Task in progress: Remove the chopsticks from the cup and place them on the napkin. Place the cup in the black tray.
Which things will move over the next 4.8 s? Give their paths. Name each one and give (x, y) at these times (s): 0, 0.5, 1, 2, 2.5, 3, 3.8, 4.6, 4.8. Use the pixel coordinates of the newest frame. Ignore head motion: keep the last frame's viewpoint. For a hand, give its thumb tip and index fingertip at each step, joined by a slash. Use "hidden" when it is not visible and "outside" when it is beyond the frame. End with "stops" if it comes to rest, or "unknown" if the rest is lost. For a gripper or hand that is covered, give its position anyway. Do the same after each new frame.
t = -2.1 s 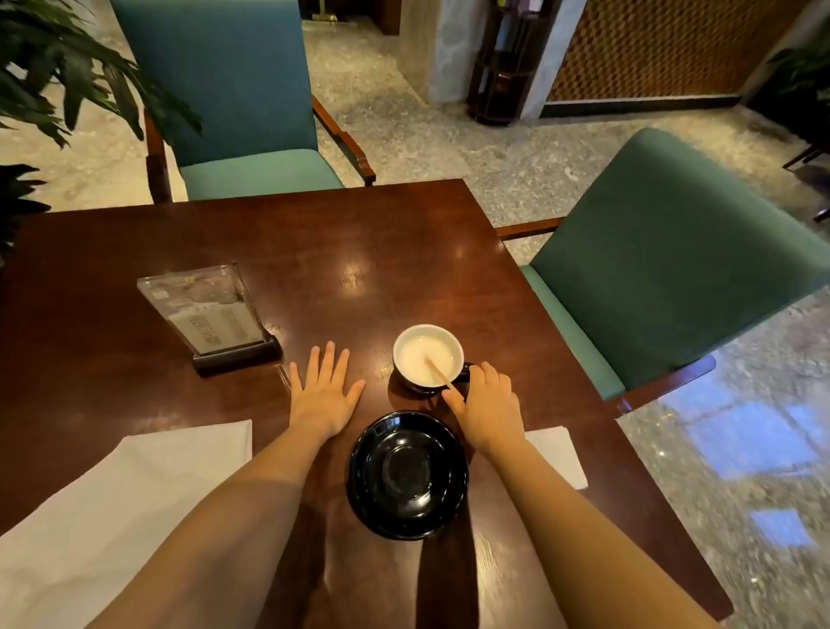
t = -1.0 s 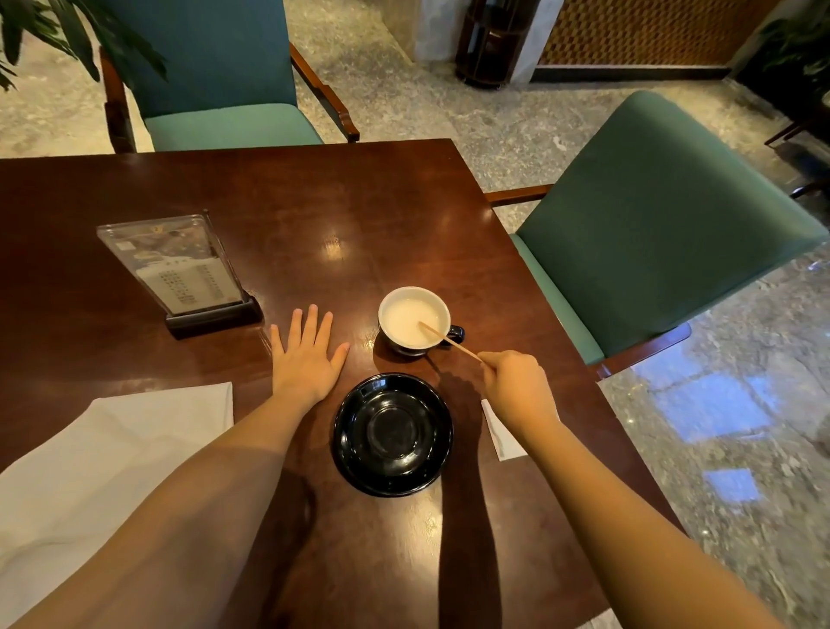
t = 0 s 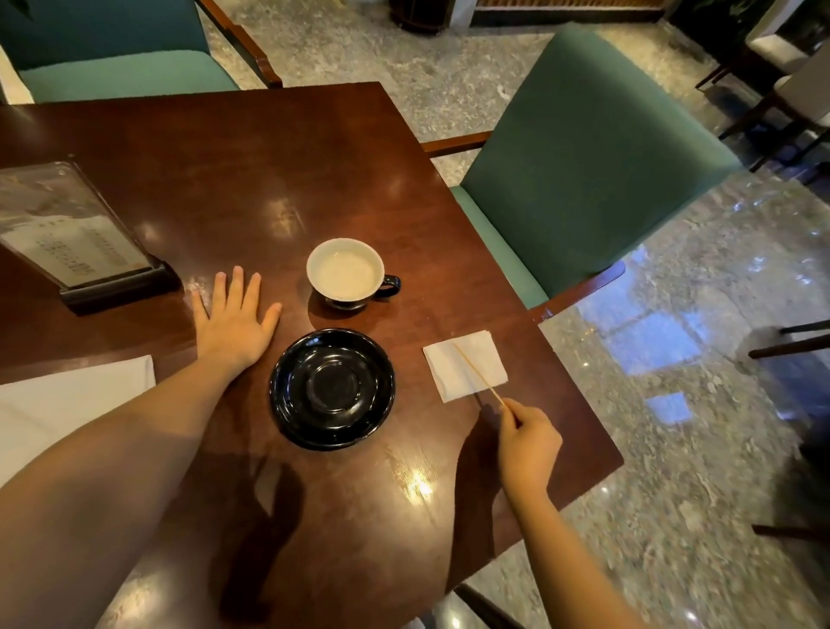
wooden chopstick: (482, 377) (479, 399) (468, 392) stops
black cup with white interior: (346, 274) (346, 274) (346, 274) (347, 272) (345, 269) (352, 275) (337, 348) (326, 376) (327, 374)
right hand: (509, 406)/(501, 402) (490, 426)/(487, 422) (466, 374)/(475, 357) (388, 278)/(387, 287) (380, 286)/(383, 302) (391, 292)/(391, 309) (387, 353)/(389, 369) (379, 369)/(370, 372) (378, 365)/(368, 358)

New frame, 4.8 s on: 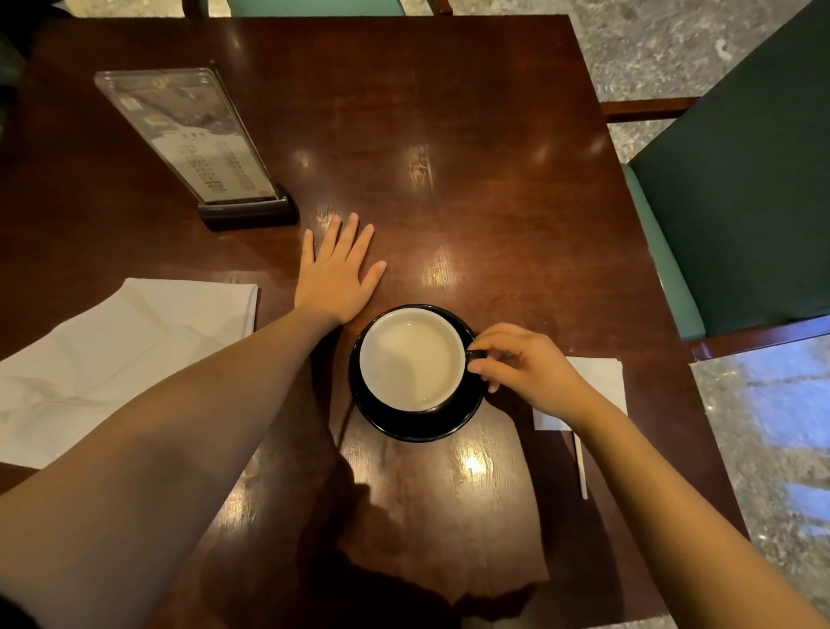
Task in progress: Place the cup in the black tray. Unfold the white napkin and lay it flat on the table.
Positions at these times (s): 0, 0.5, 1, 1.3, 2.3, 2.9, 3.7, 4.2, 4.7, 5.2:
large white cloth napkin: (119, 358) (119, 358) (119, 358) (119, 358) (119, 358) (60, 408) (43, 426) outside outside outside
left hand: (380, 260)/(367, 223) (381, 261)/(367, 224) (379, 261)/(366, 224) (379, 262)/(366, 225) (294, 270)/(290, 269) (67, 380)/(71, 351) (71, 362)/(70, 375) outside outside outside
right hand: (472, 364)/(462, 351) (477, 358)/(459, 337) (476, 360)/(462, 343) (478, 364)/(465, 346) (433, 271)/(464, 265) (179, 362)/(204, 316) (142, 351)/(165, 314) outside/(6, 277) outside (13, 177)/(60, 210)

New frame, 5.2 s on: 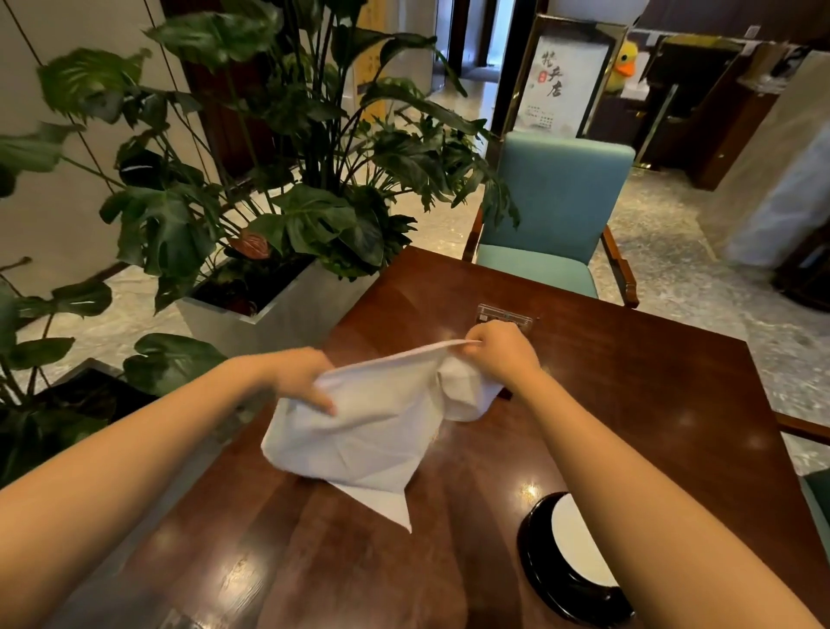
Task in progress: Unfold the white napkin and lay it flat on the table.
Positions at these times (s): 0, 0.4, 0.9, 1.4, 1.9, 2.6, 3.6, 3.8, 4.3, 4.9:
large white cloth napkin: (370, 421) (376, 431) (357, 275) (355, 330) (358, 461) (386, 497) (378, 503) stops
left hand: (335, 414)/(324, 402) (248, 386)/(249, 398) (194, 193)/(200, 194) (193, 354)/(199, 354) (211, 525)/(232, 515) (235, 550)/(255, 531) (332, 482)/(329, 448) (331, 482)/(328, 448) (372, 416)/(366, 388) (344, 390)/(330, 367)
right hand: (455, 340)/(470, 361) (509, 404)/(518, 406) (497, 195)/(490, 202) (480, 334)/(473, 338) (469, 526)/(480, 542) outside/(476, 625) (389, 479)/(401, 446) (439, 458)/(458, 431) (373, 422)/(380, 395) (473, 416)/(492, 398)

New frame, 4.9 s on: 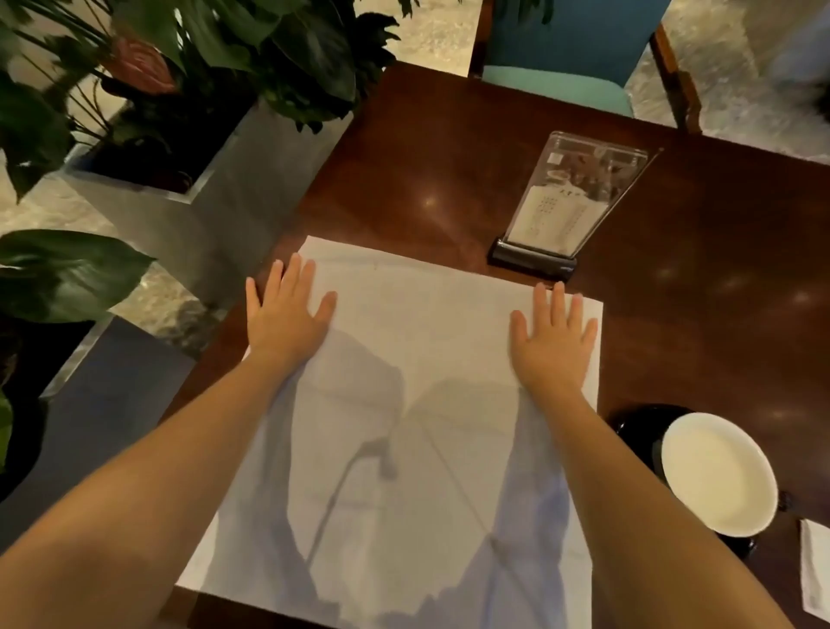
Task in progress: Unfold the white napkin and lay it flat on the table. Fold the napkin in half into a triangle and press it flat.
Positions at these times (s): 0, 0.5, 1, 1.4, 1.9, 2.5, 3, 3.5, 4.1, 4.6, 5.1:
large white cloth napkin: (412, 428) (412, 428) (412, 428) (412, 428) (417, 454) (383, 445) (367, 390) (354, 376) (381, 373) stops
left hand: (333, 293)/(307, 259) (369, 471)/(352, 420) (294, 519)/(266, 468) (411, 587)/(385, 508) (457, 607)/(444, 528) (455, 504)/(444, 506) (304, 266)/(308, 261) (302, 277)/(300, 262) (361, 306)/(358, 280) (390, 328)/(376, 290) (426, 403)/(418, 358)
right hand: (519, 312)/(543, 284) (373, 483)/(368, 430) (516, 513)/(523, 457) outside/(464, 619) outside (490, 471)/(474, 466) (334, 234)/(330, 240) (331, 251)/(329, 253) (369, 326)/(372, 290) (505, 323)/(519, 292) (506, 324)/(521, 291)

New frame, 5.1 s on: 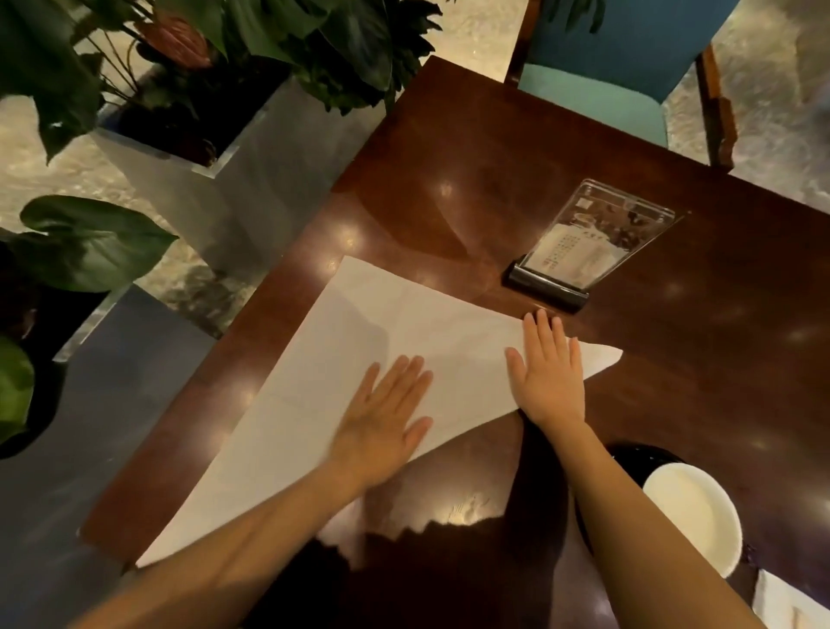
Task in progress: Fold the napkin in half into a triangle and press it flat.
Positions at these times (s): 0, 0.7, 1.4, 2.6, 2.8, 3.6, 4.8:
large white cloth napkin: (376, 389) (376, 389) (376, 389) (421, 362) (422, 362) (434, 356) (434, 356)
left hand: (426, 415)/(423, 369) (319, 503)/(334, 444) (237, 500)/(295, 450) (351, 285)/(341, 295) (353, 286)/(333, 291) (377, 367)/(382, 325) (385, 354)/(379, 305)
right hand: (512, 347)/(530, 315) (327, 476)/(325, 423) (400, 472)/(402, 410) (410, 450)/(419, 460) (413, 450)/(420, 464) (359, 423)/(378, 376) (392, 467)/(404, 416)

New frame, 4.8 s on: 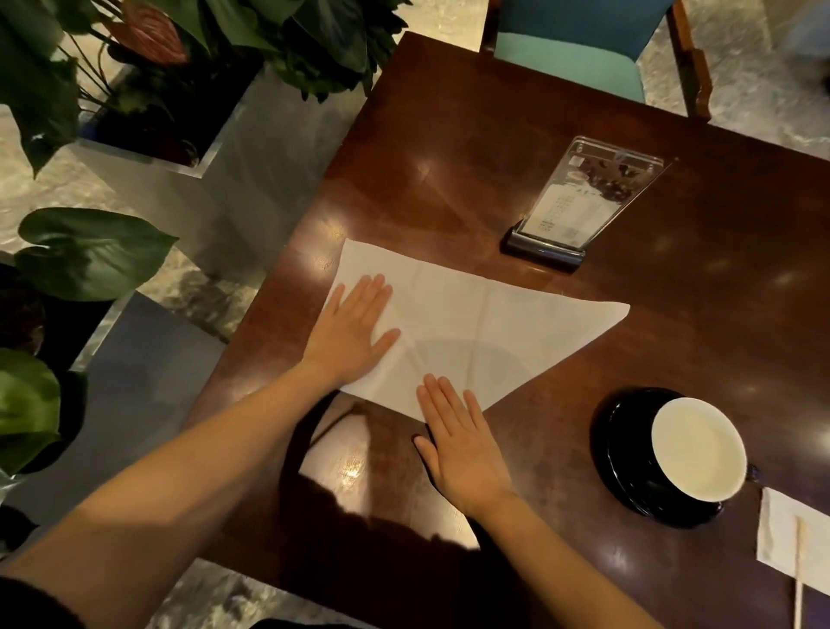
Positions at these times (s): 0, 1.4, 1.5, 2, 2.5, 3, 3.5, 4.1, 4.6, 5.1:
large white cloth napkin: (447, 327) (407, 353) (397, 356) (377, 352) (375, 336) (355, 332) (351, 331) (346, 324) stops
left hand: (397, 330)/(385, 284) (362, 439)/(362, 440) (349, 434)/(345, 440) (334, 432)/(328, 436) (318, 442)/(314, 439) (322, 425)/(319, 429) (322, 407)/(300, 385) (340, 373)/(316, 346) stops
right hand: (416, 433)/(422, 385) (455, 456)/(444, 438) (477, 440)/(463, 421) (519, 388)/(524, 387) (448, 275)/(453, 278) (396, 260)/(396, 265) (389, 235)/(391, 234) (335, 334)/(316, 301) (348, 251)/(345, 219) (352, 373)/(345, 331)

